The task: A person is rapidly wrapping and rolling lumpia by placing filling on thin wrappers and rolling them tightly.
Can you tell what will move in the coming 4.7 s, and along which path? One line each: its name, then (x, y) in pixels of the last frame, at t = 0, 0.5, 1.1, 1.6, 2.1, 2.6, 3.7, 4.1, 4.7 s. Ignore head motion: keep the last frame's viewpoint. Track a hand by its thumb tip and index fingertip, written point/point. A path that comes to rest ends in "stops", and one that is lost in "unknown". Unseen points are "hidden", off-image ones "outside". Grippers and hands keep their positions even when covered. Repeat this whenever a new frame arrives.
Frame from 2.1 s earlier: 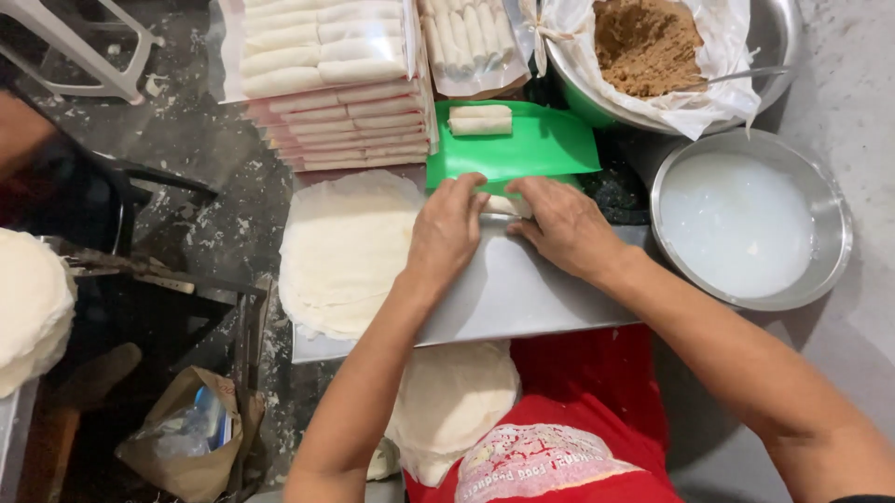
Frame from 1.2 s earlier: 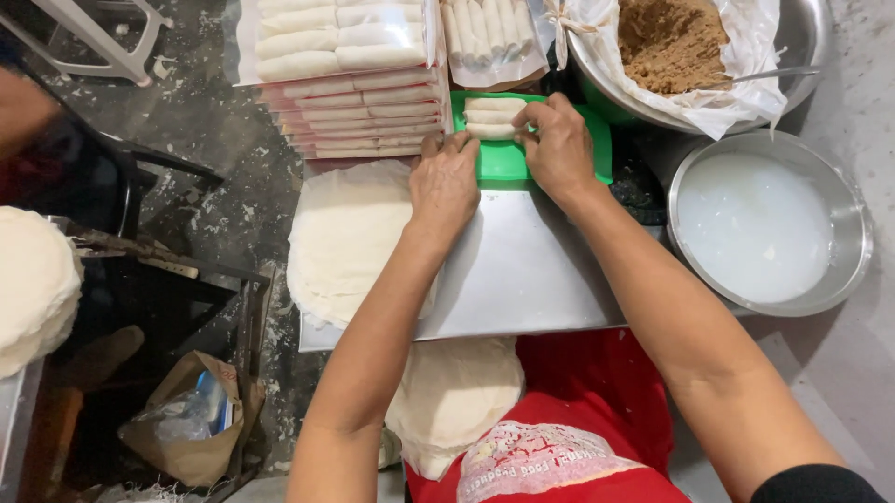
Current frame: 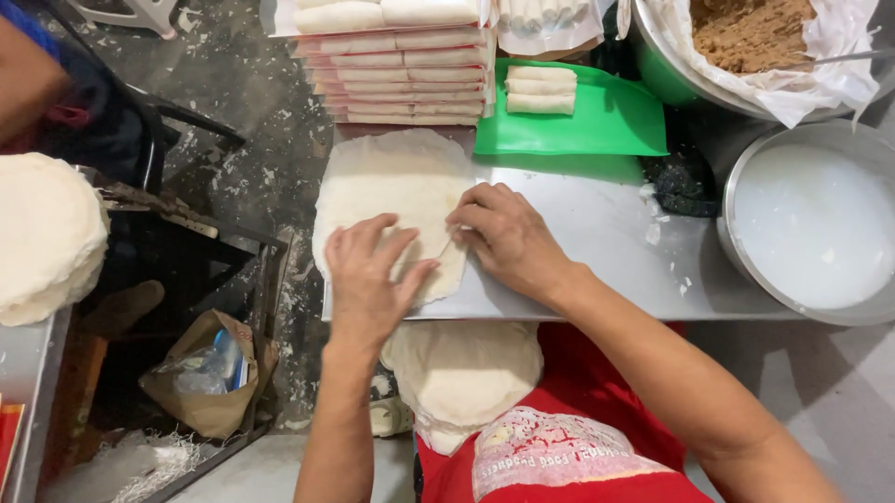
thin lumpia wrapper: (394, 218) (423, 234) (584, 208) (564, 249) (569, 245) (568, 193) (553, 250) (548, 249) (572, 264)
left hand: (438, 263)/(419, 236) (443, 226)/(444, 231) (497, 232)/(510, 243) (562, 347)/(583, 314) (505, 313)/(521, 267) (494, 190)/(506, 192) (540, 315)/(552, 308) (543, 327)/(546, 323) (544, 313)/(552, 282)
right hand: (459, 229)/(453, 226) (476, 235)/(474, 224) (607, 288)/(594, 286) (630, 323)/(632, 281) (541, 318)/(533, 316) (672, 165)/(657, 164) (531, 267)/(552, 208) (502, 265)/(526, 209) (721, 256)/(757, 210)

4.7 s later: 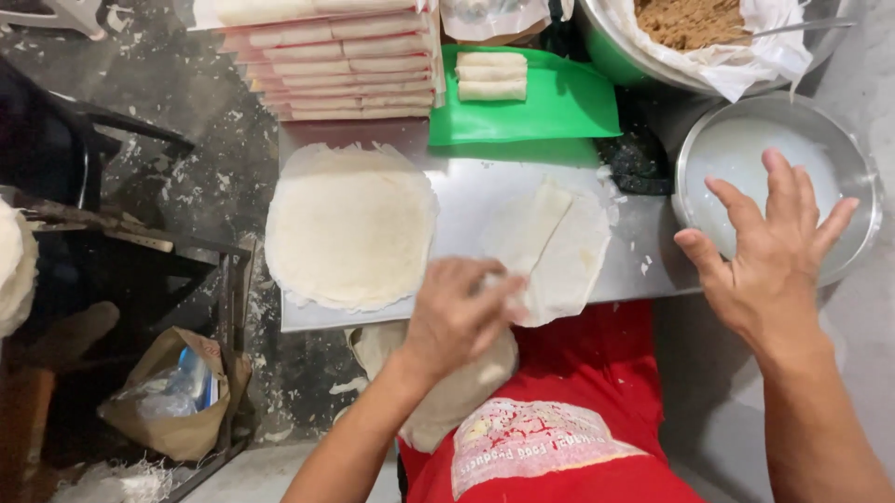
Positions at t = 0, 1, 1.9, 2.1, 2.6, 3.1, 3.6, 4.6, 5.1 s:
thin lumpia wrapper: (538, 249) (507, 236) (532, 241) (528, 239) (530, 241) (511, 239) (507, 241) (528, 245) (525, 242)
metal fork: (794, 28) (794, 28) (794, 28) (794, 28) (794, 28) (794, 28) (794, 28) outside hidden
left hand: (513, 301)/(518, 269) (513, 320)/(508, 285) (457, 237)/(477, 208) (446, 210)/(467, 195) (531, 346)/(527, 298) (507, 292)/(523, 290) (516, 294)/(523, 289) (514, 300)/(515, 308) (522, 305)/(516, 307)
right hand: (682, 230)/(714, 181) (505, 250)/(503, 178) (698, 245)/(696, 224) (578, 278)/(574, 234) (691, 251)/(706, 215) (497, 246)/(488, 178) (500, 254)/(495, 191) outside unknown

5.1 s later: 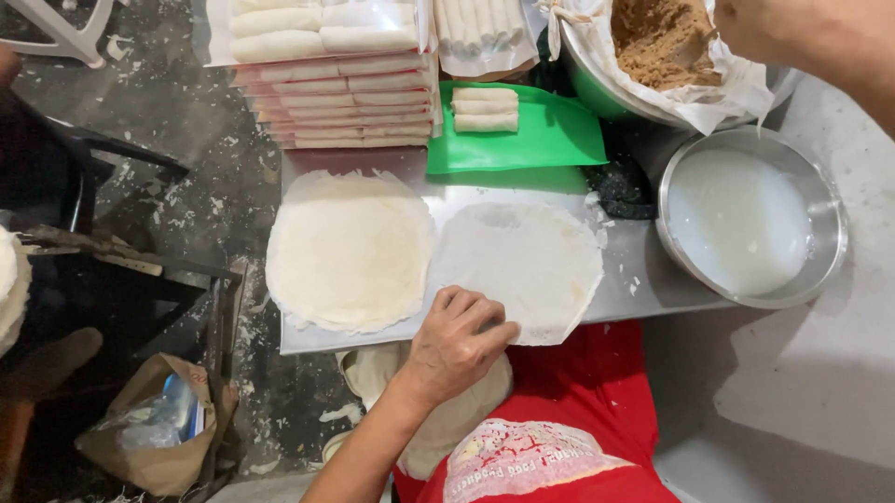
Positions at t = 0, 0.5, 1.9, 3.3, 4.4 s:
thin lumpia wrapper: (517, 270) (514, 272) (516, 270) (515, 258) (520, 250)
metal fork: hidden hidden (553, 288) (759, 93) (759, 93)
left hand: (516, 330)/(509, 332) (501, 321)/(507, 329) (494, 323)/(498, 331) (510, 308)/(511, 294) (496, 282)/(538, 272)

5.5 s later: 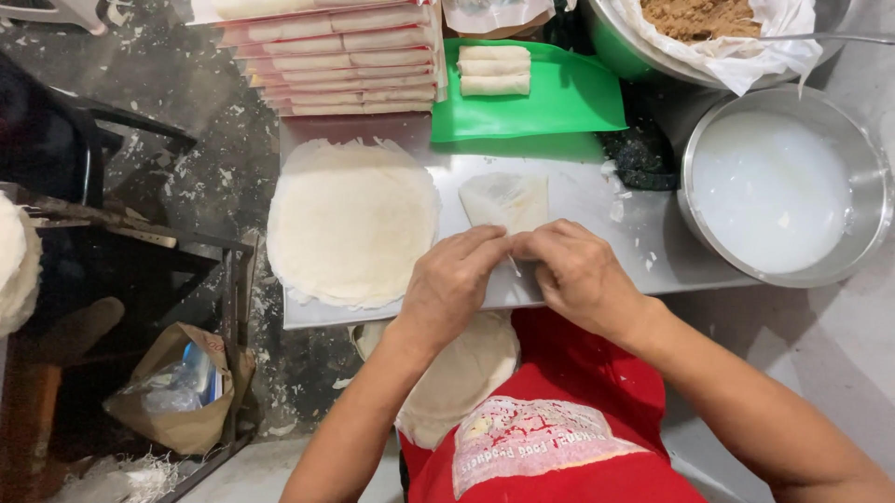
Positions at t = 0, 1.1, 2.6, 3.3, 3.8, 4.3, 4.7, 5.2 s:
thin lumpia wrapper: (506, 218) (519, 221) (512, 217) (511, 209) (515, 191) (515, 172) (515, 134) (498, 100)
left hand: (499, 248)/(512, 245) (509, 244)/(508, 247) (507, 225)/(497, 226) (488, 212)/(486, 209) (484, 196)/(488, 190) (503, 185)/(495, 159) (472, 117)/(480, 111) (448, 126)/(472, 103)
right hand: (540, 253)/(507, 252) (527, 261)/(520, 241) (522, 225)/(518, 222) (532, 206)/(524, 207) (536, 193)/(530, 191) (528, 192)/(523, 163) (535, 136)/(539, 121) (519, 102)/(524, 95)

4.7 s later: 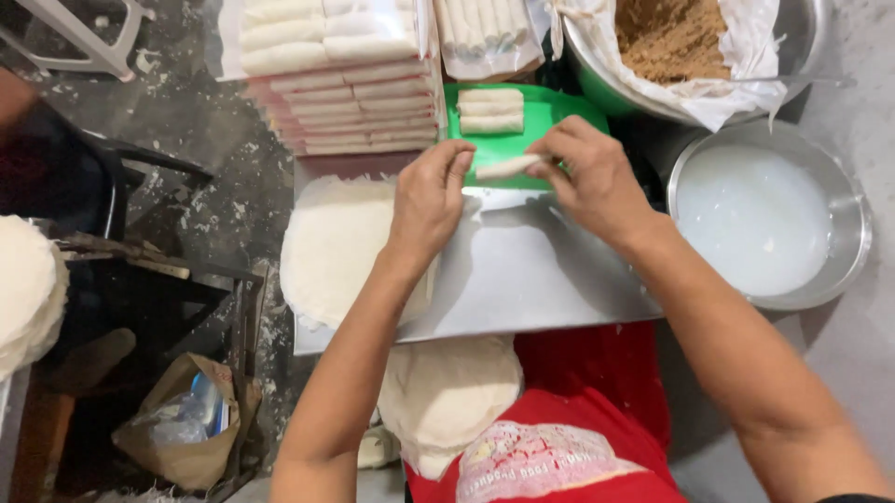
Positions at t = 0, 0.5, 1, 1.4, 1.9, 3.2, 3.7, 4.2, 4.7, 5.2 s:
thin lumpia wrapper: (509, 168) (494, 137) stops
stack of round lumpia wrappers: (352, 251) (352, 251) (352, 251) (373, 247) (426, 263) (463, 268) (468, 266) (462, 271) (459, 279) (461, 289)
left hand: (469, 153)/(476, 148) (449, 161)/(470, 140) (295, 235)/(278, 197) (328, 273)/(301, 234) (314, 285)/(401, 227) (417, 300)/(404, 266) (415, 288)/(422, 281) (428, 292)/(411, 259) (395, 303)/(413, 275) (412, 284)/(427, 259)
right hand: (528, 169)/(531, 155) (514, 138)/(518, 132) (546, 185)/(538, 171) (393, 288)/(392, 275) (393, 271)/(398, 241) (449, 287)/(442, 270) (456, 291)/(450, 268) (464, 284)/(433, 272) (479, 256)/(448, 233) (459, 272)/(455, 243)

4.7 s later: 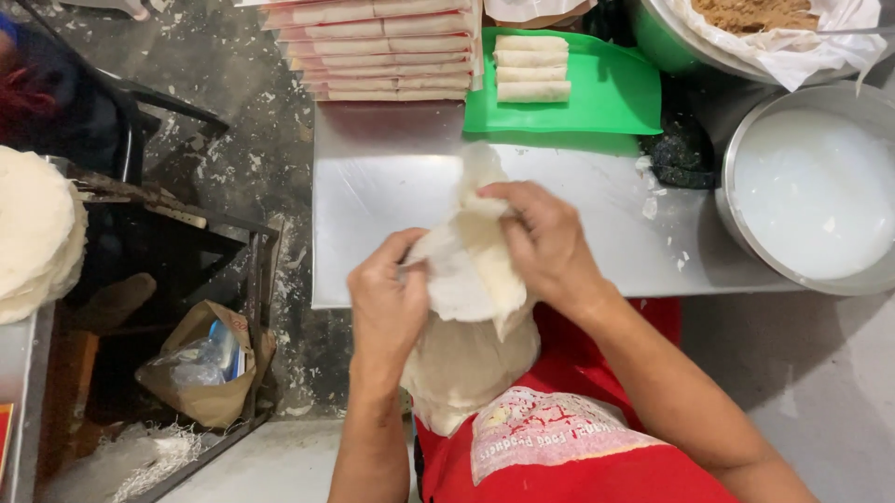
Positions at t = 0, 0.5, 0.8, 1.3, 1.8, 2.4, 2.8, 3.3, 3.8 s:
stack of round lumpia wrappers: (489, 245) (489, 256) (502, 257) (516, 237) (586, 209) (573, 223) (544, 245) (574, 234) (597, 239)
thin lumpia wrapper: (450, 272) (451, 277) (456, 278) (442, 265) (403, 245) (424, 230) (402, 226) stops
left hand: (418, 266)/(438, 238) (437, 248)/(454, 221) (426, 250)/(444, 223) (422, 220)/(407, 191) (323, 202)/(317, 194) (359, 192)/(333, 156) (528, 254)/(501, 201) (463, 214)/(474, 203) (468, 221)/(468, 213)
right hand: (511, 222)/(479, 194) (487, 238)/(484, 206) (500, 208)/(490, 198) (550, 176)/(518, 185) (680, 146)/(630, 124) (590, 210)/(579, 204) (548, 241)/(539, 226) (601, 182)/(575, 186) (665, 179)/(615, 160)

